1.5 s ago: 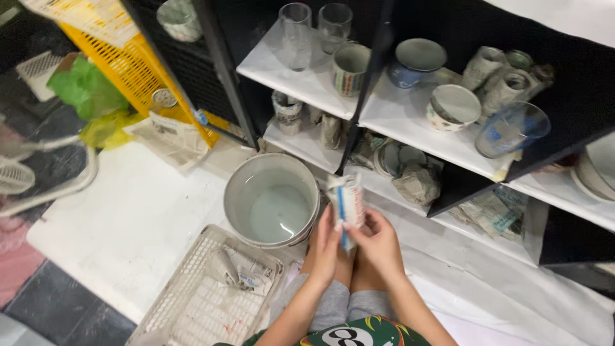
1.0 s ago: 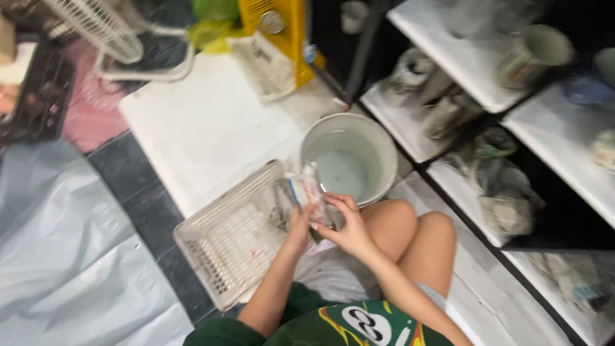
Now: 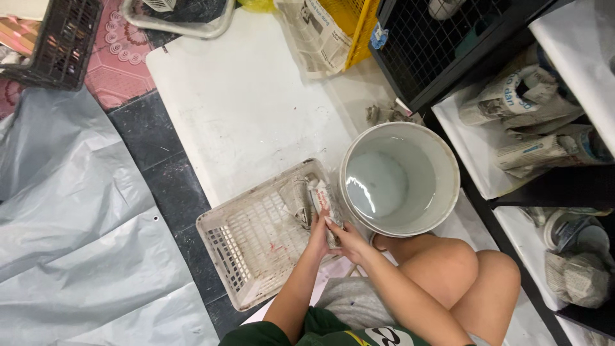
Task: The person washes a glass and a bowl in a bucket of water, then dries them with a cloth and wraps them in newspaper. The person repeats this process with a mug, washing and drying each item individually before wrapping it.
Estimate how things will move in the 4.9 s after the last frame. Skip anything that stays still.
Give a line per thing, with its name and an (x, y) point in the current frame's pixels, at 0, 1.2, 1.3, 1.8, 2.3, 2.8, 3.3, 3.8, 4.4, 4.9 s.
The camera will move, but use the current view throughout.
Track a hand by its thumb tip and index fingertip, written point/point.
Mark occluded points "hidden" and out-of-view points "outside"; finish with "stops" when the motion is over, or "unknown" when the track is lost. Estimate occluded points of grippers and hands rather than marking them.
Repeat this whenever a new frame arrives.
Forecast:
small newspaper-wrapped bundle: (324, 204) (329, 206) (320, 210) (312, 209) (298, 203) (299, 191) (300, 188) (308, 210) stops
newspaper sheet with blue headline: (299, 202) (309, 236) (317, 245) (336, 248) (363, 251) (485, 227) (471, 219) (419, 228) (471, 267) (476, 265)
left hand: (324, 210)/(323, 208) (290, 238)/(300, 232) (301, 234)/(310, 229) (318, 217)/(322, 213) (302, 195)/(303, 205) (312, 186)/(292, 191) (313, 187)/(297, 190) (374, 202)/(361, 182) (468, 311)/(462, 303) (457, 305)/(448, 293)
right hand: (328, 220)/(331, 221) (341, 219)/(334, 219) (339, 227)/(331, 223) (335, 248)/(336, 225) (384, 247)/(381, 228) (527, 253)/(542, 246) (516, 247)/(527, 235) (527, 285)/(522, 270) outside outside

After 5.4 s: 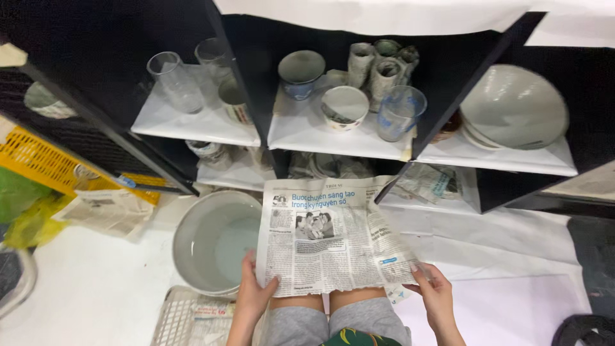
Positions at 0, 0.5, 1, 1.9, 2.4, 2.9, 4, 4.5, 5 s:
newspaper sheet with blue headline: (332, 235) (346, 245) (325, 247) (315, 247) (459, 198) (431, 188) (421, 192) (427, 181) (436, 186)
left hand: (278, 277)/(251, 250) (347, 283)/(353, 249) (360, 272)/(351, 244) (286, 246)/(309, 237) (357, 226)/(364, 222) (384, 206)/(378, 191) (350, 196)/(333, 181) (400, 211)/(402, 193) (411, 213)/(413, 197)
right hand: (416, 271)/(413, 266) (429, 261)/(423, 265) (391, 267)/(392, 261) (330, 251)/(341, 229) (474, 211)/(484, 211) (411, 173)/(433, 160) (382, 190)/(385, 178) (404, 181)/(409, 168) (474, 199)/(493, 188)

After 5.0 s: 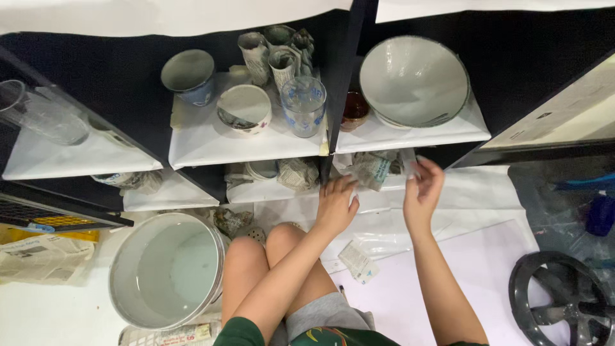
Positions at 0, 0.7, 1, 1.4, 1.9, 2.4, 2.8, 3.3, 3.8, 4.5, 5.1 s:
newspaper sheet with blue headline: (373, 170) (378, 165) (373, 167) (375, 170) (373, 183) (380, 180) (385, 175) (376, 170) stops
large gray-white bowl: (414, 82) (424, 74) (433, 72) (443, 74) (433, 81) (483, 59) (471, 57) (492, 66) (500, 80) (479, 63) (454, 56)
maroon cloth: hidden hidden hidden hidden hidden (405, 65) (405, 65) (405, 65) (399, 58) (417, 83) (327, 182)
left hand: (356, 200)/(356, 183) (356, 191)/(349, 167) (363, 192)/(340, 162) (367, 168)/(345, 145) (369, 154)/(358, 144) (361, 157)/(359, 149) (368, 173)/(384, 153) (410, 123)/(415, 107) (410, 72)/(406, 71) (423, 86)/(406, 57) (314, 156)/(298, 124)
right hand: (411, 177)/(426, 163) (417, 116)/(440, 105) (427, 120)/(453, 111) (438, 130)/(461, 119) (436, 131)/(456, 119) (472, 101)/(500, 90) (460, 97)/(482, 88) (481, 116)/(506, 107) (491, 136)/(517, 128) (455, 95)/(479, 88) (439, 98)/(460, 95)

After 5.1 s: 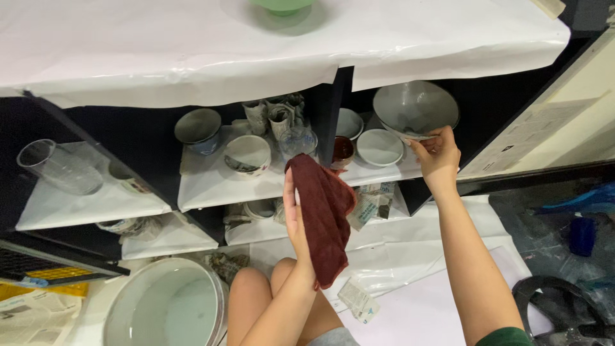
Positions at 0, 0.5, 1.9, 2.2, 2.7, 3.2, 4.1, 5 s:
large gray-white bowl: (415, 109) (412, 112) (395, 120) hidden hidden hidden hidden hidden
maroon cloth: (322, 216) (301, 230) (298, 322) (303, 277) stops
small white bowl with blue-patterned outside: (380, 147) (380, 147) (286, 246) (214, 296) (166, 325) (167, 325) (168, 320) (156, 315)
left hand: (309, 196)/(293, 169) (288, 208)/(277, 182) (288, 293)/(294, 281) (218, 303)/(234, 287) (170, 331)/(167, 325) (177, 314)/(166, 321) (181, 320)/(160, 333) (159, 314)/(156, 304)
right hand: (409, 140)/(426, 137) (411, 145)/(442, 126) (315, 256)/(321, 256) (248, 293)/(252, 290) (198, 312)/(199, 301) (197, 316)/(202, 299) (204, 302)/(207, 300) (190, 300)/(198, 289)

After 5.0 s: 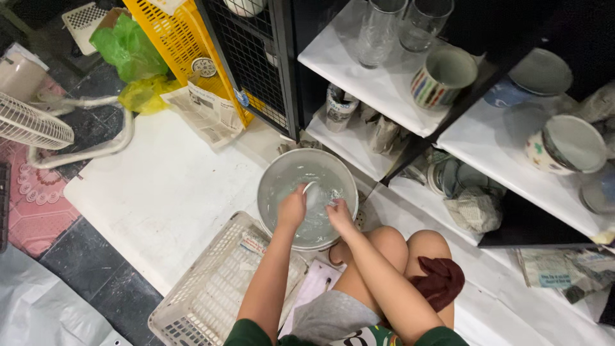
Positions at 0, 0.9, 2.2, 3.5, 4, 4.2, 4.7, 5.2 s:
maroon cloth: (437, 282) (405, 301) (310, 202) (337, 167) (342, 182) (336, 188) (337, 191) (336, 183)
small white bowl with blue-patterned outside: (312, 197) (298, 206) hidden (323, 186) (328, 192) (314, 196) (324, 216) (323, 204)
left hand: (303, 194)/(304, 184) (289, 202)/(291, 196) (296, 206)/(299, 192) (296, 198)/(316, 193) (318, 212)/(326, 207) (292, 215)/(315, 197) (308, 197)/(309, 200) (305, 193)/(306, 201)
right hand: (325, 202)/(331, 198) (416, 296)/(421, 282) (321, 219)/(309, 200) (343, 173)/(341, 160) (342, 184)/(342, 178) (336, 189)/(338, 182) (336, 199)/(340, 190) (339, 192)/(343, 186)

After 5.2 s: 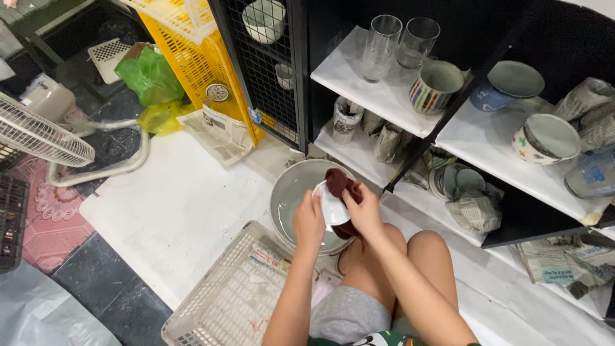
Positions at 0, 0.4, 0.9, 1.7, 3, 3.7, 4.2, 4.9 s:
maroon cloth: (341, 189) (343, 200) (348, 200) (359, 218) (333, 204) (375, 189) (359, 218) (430, 312)
small white bowl with blue-patterned outside: (332, 205) (334, 215) (333, 213) (333, 212) (328, 233) (339, 248) (327, 228) (408, 261)
left hand: (316, 193)/(316, 202) (314, 194)/(316, 204) (318, 203)/(314, 210) (320, 204)/(326, 215) (318, 213)/(338, 208) (324, 233)/(355, 212) (305, 217)/(339, 195) (423, 287)/(412, 220)
right hand: (346, 194)/(349, 190) (343, 205)/(347, 199) (347, 207)/(351, 198) (365, 209)/(366, 202) (336, 242)/(333, 213) (397, 175)/(388, 168) (368, 201)/(361, 197) (432, 273)/(423, 251)

